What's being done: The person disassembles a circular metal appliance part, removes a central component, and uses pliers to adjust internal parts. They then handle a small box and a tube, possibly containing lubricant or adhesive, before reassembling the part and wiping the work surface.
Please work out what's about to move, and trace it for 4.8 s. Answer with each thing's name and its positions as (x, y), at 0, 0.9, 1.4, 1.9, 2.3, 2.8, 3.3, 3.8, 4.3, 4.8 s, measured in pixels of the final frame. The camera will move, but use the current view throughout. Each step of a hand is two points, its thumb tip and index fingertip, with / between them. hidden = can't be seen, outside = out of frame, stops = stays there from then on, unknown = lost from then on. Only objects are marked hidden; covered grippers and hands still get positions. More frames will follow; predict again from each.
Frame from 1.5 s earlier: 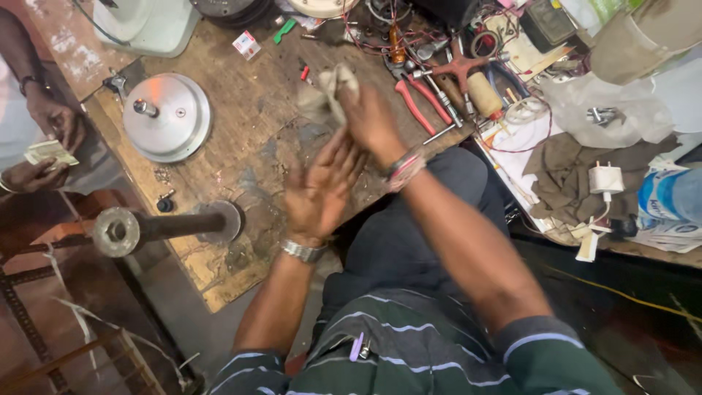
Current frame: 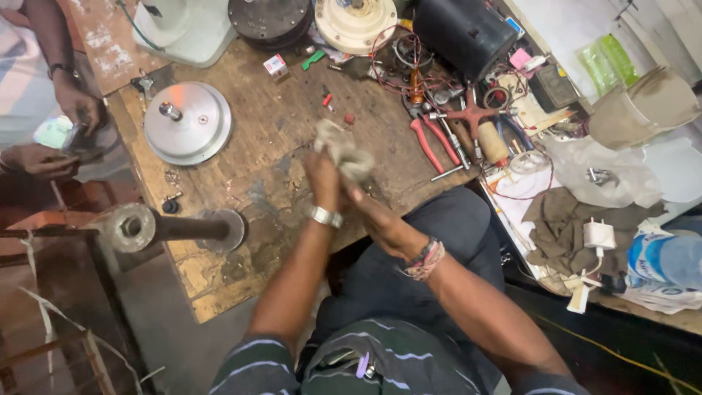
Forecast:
beige cloth rag: (343, 151) (298, 174) (288, 193) (377, 136) (359, 166) (366, 179) (390, 168) (346, 84) (303, 57) (353, 70)
left hand: (325, 140)/(331, 144) (275, 159)/(289, 152) (282, 179)/(283, 180) (341, 169)/(374, 163) (343, 166)/(360, 148) (373, 188)/(360, 157) (378, 179)/(386, 157) (346, 83)/(339, 73) (326, 85)/(324, 82) (359, 95)/(357, 92)
right hand: (361, 194)/(343, 175) (400, 151)/(401, 145) (584, 71)/(582, 63) (362, 152)/(365, 133) (343, 189)/(346, 155) (397, 173)/(369, 159) (437, 191)/(457, 167) (438, 193)/(442, 179) (438, 191)/(439, 185) (437, 192)/(436, 185)

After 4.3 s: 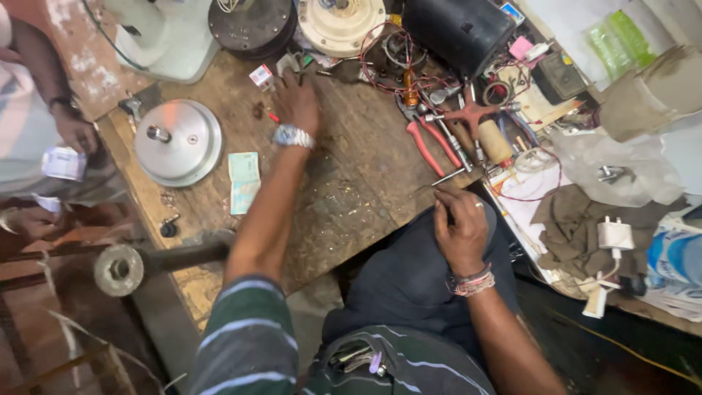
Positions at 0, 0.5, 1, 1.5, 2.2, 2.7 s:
beige cloth rag: (290, 66) (342, 75) (324, 245) (383, 198) (407, 142) (409, 156)
purple banknote: (47, 204) (47, 204) (47, 204) (47, 204) (217, 207) (362, 178)
left hand: (316, 92)/(314, 89) (352, 100)/(350, 95) (336, 257)/(335, 256) (369, 198)/(374, 195) (245, 202)/(237, 194) (366, 195)/(359, 186)
right hand: (439, 200)/(439, 194) (438, 201)/(436, 195) (436, 204)/(436, 200) (385, 223)/(388, 186) (386, 181)/(391, 164) (363, 177)/(354, 173)

